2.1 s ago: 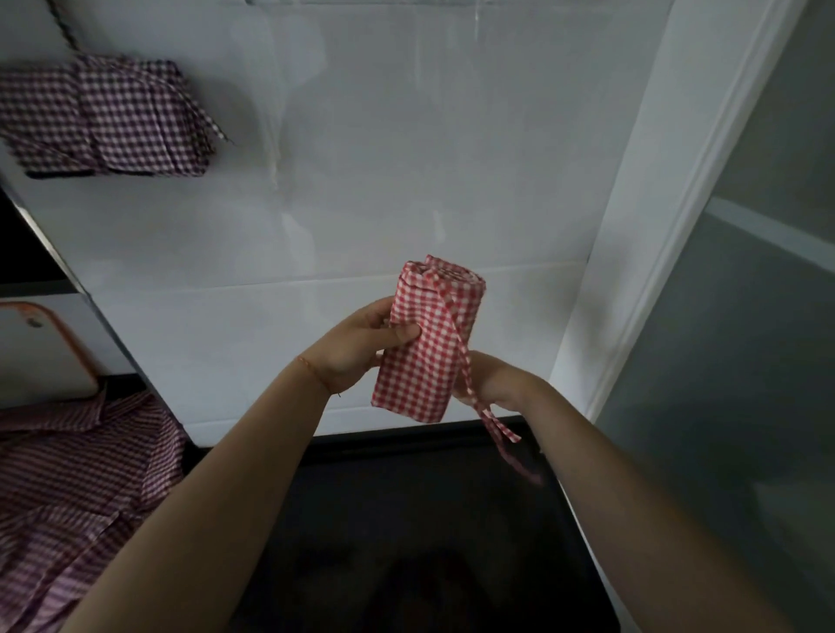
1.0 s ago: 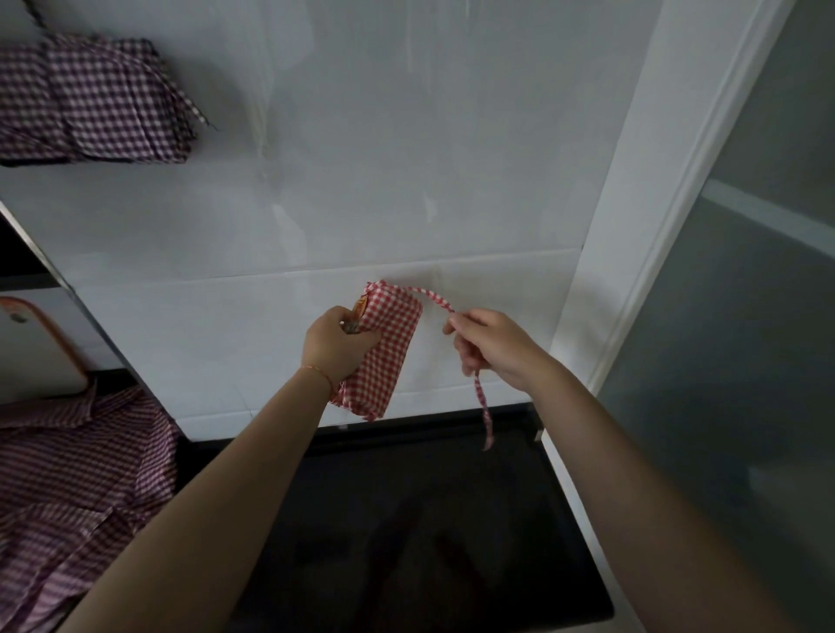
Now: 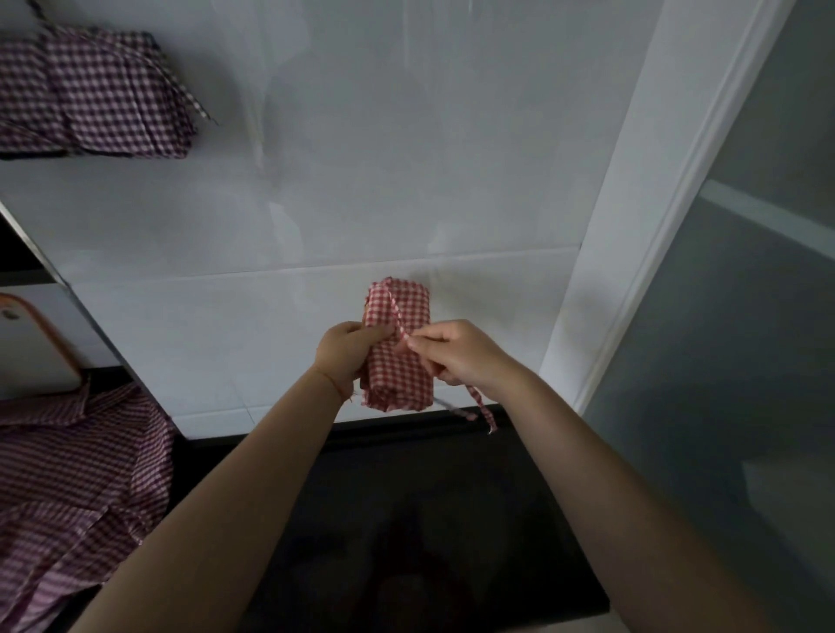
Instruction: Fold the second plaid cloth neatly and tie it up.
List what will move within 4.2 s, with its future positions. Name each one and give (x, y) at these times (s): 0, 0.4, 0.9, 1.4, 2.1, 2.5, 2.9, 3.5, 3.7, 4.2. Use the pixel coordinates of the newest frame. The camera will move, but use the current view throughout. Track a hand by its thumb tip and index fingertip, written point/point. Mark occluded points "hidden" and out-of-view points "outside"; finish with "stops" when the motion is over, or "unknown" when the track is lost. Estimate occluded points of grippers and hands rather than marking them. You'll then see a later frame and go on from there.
rolled red and white gingham cloth: (398, 345) (404, 352) (416, 428) (403, 363) (399, 415) (396, 466) (373, 459) (416, 479) (420, 484) (431, 492)
left hand: (393, 328)/(385, 335) (400, 333)/(414, 335) (432, 404)/(426, 397) (399, 350)/(408, 361) (399, 392)/(389, 391) (383, 452)/(377, 454) (360, 446)/(351, 449) (416, 457)/(400, 450) (413, 459)/(412, 458) (404, 474)/(417, 474)
right hand: (412, 337)/(400, 349) (429, 379)/(456, 395) (411, 341)/(431, 355) (443, 399)/(424, 374) (411, 402)/(417, 425) (426, 451)/(437, 472) (456, 490)/(456, 499) (418, 455)/(415, 470) (424, 462)/(420, 477) (435, 464)/(430, 483)

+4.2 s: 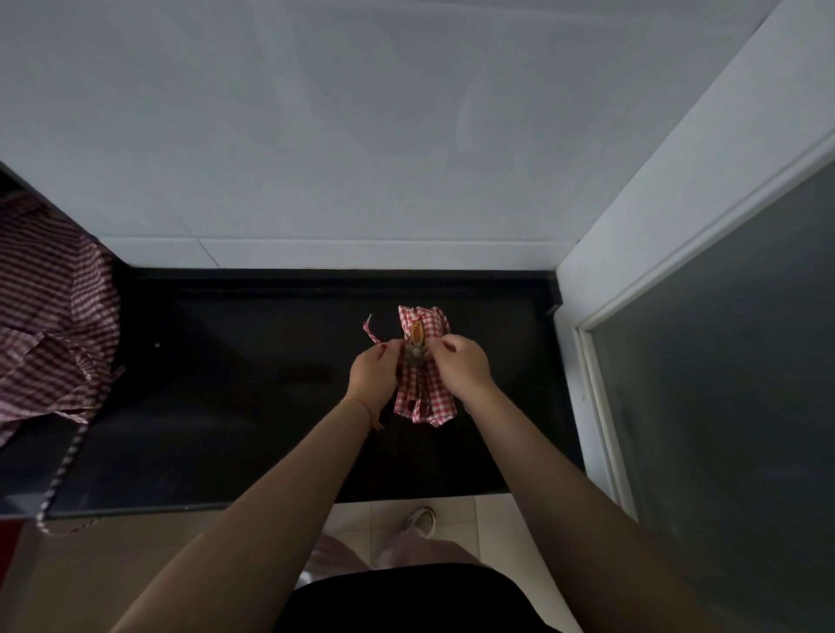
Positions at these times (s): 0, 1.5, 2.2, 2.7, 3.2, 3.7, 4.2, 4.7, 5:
rolled red and white gingham cloth: (423, 365) (439, 364) (457, 364) (446, 368) (436, 367) (420, 365) stops
left hand: (394, 342)/(409, 345) (439, 333)/(449, 340) (452, 350)/(458, 360) (447, 349)/(451, 354) (436, 337)/(454, 330) (433, 333)/(439, 332) (424, 339)/(420, 344) (430, 346)/(424, 352) (430, 352)/(424, 357)
right hand: (432, 337)/(424, 356) (451, 332)/(453, 349) (463, 340)/(464, 347) (473, 343)/(469, 347) (442, 347)/(445, 346) (430, 342)/(428, 343) (432, 370)/(426, 362) (441, 352)/(437, 345) (438, 355)/(419, 336)

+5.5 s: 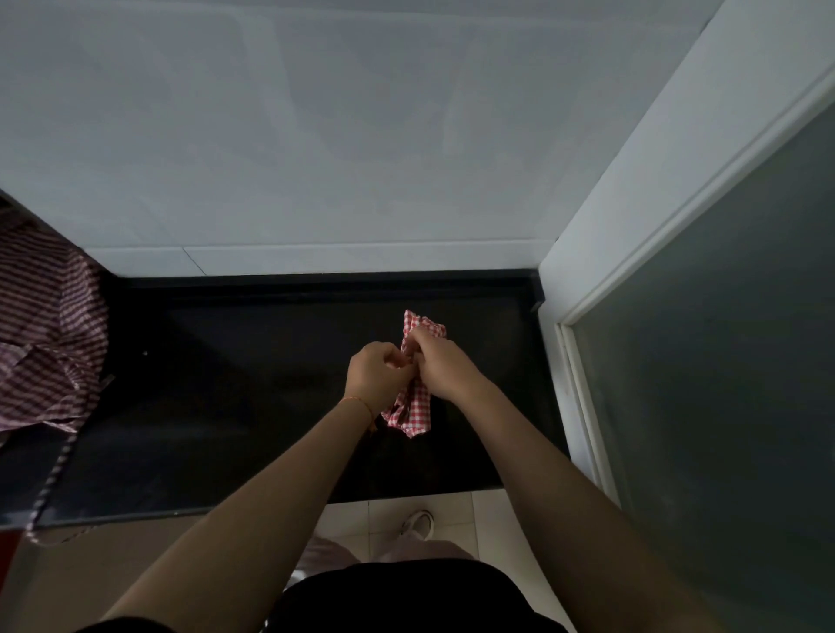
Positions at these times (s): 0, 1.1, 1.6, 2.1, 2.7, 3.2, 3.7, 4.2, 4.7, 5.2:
left hand: (413, 362)/(408, 367) (410, 367)/(405, 368) (407, 361)/(404, 363) (405, 360)/(409, 364) (417, 368)/(413, 371) (410, 373)/(414, 374) (411, 367)/(411, 377) (427, 358)/(418, 369) (419, 364)/(417, 352) (425, 365)/(425, 353)
right hand: (413, 353)/(406, 350) (429, 355)/(428, 354) (434, 349)/(436, 350) (445, 347)/(447, 349) (436, 352)/(438, 355) (457, 355)/(455, 356) (441, 355)/(444, 356) (427, 361)/(423, 361) (425, 369)/(421, 369) (431, 358)/(425, 357)

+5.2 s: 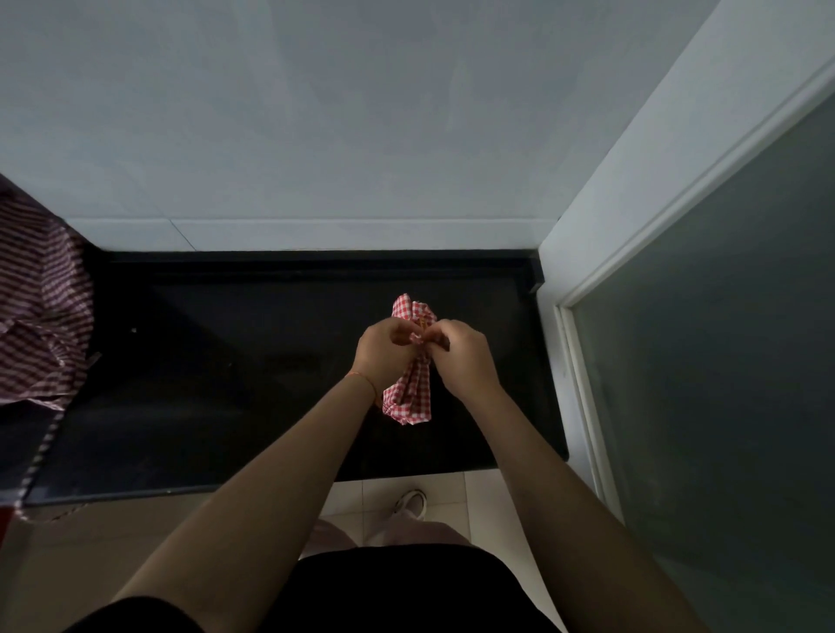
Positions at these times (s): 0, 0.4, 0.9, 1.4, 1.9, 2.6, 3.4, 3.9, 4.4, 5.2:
rolled red and white gingham cloth: (411, 360) (410, 361) (411, 359) (413, 354) (419, 353) (415, 348) (420, 344) (432, 350) stops
left hand: (423, 346)/(424, 333) (424, 342)/(423, 338) (426, 334)/(415, 331) (419, 338)/(424, 338) (412, 333)/(415, 343) (412, 338)/(413, 341) (419, 334)/(413, 335) (418, 342)/(415, 342) stops
right hand: (429, 339)/(423, 338) (432, 340)/(429, 339) (424, 338)/(422, 343) (430, 333)/(427, 341) (421, 355)/(423, 344) (417, 358)/(421, 346) (424, 335)/(421, 334) (425, 336)/(421, 335) (427, 342)/(422, 339) (436, 342)/(436, 345)

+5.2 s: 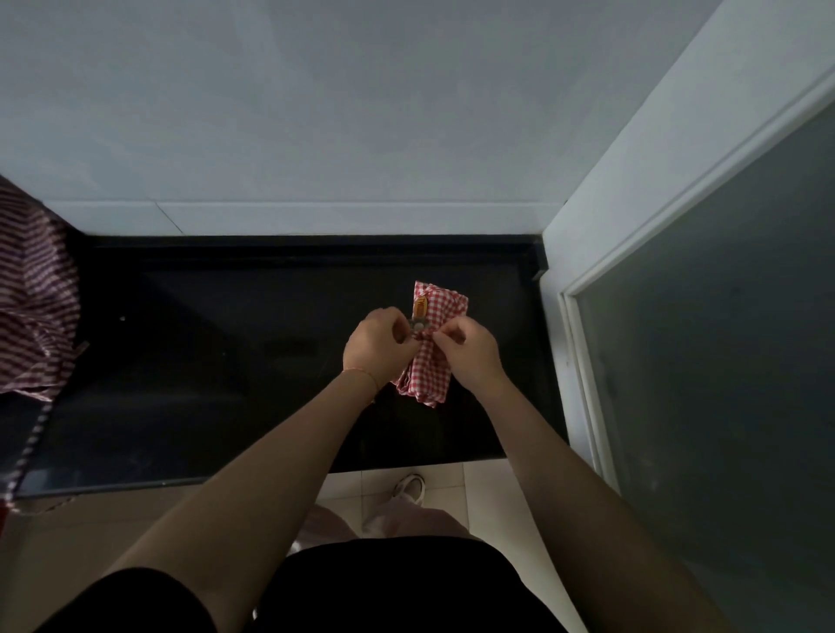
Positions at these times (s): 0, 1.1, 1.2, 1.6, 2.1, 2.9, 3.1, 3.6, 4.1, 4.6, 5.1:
rolled red and white gingham cloth: (429, 343) (436, 349) (436, 349) (432, 346) (427, 252) hidden hidden hidden hidden hidden hidden
left hand: (415, 338)/(411, 332) (417, 334)/(430, 325) (416, 335)/(429, 325) (416, 329)/(427, 320) (398, 222)/(389, 193) unknown
right hand: (436, 332)/(436, 335) (428, 328)/(420, 340) (424, 331)/(416, 343) (419, 329)/(410, 336) (480, 206)/(475, 231) unknown

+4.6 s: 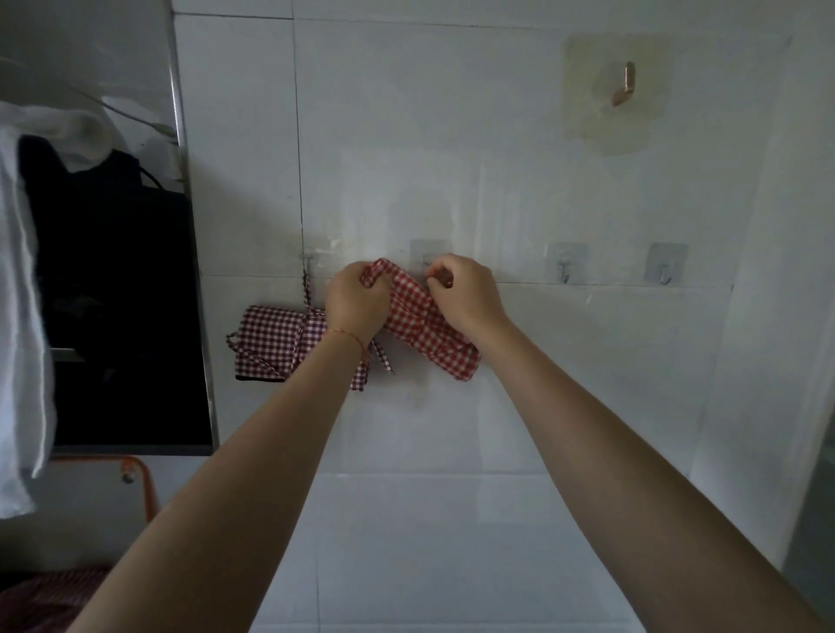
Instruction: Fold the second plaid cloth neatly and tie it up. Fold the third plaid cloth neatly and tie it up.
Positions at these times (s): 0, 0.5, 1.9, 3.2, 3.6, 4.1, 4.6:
dark red plaid apron with cartoon patch: (39, 600) (39, 600) outside outside outside (528, 605) outside
left hand: (381, 270)/(383, 274) (395, 285)/(367, 256) outside (88, 521)/(105, 509) (243, 532)/(255, 531) (382, 430)/(385, 432) (443, 450)/(429, 430)
right hand: (432, 277)/(426, 275) (416, 311)/(448, 284) outside (189, 554)/(191, 569) (372, 510)/(357, 509) (610, 420)/(595, 401) (639, 353)/(623, 335)

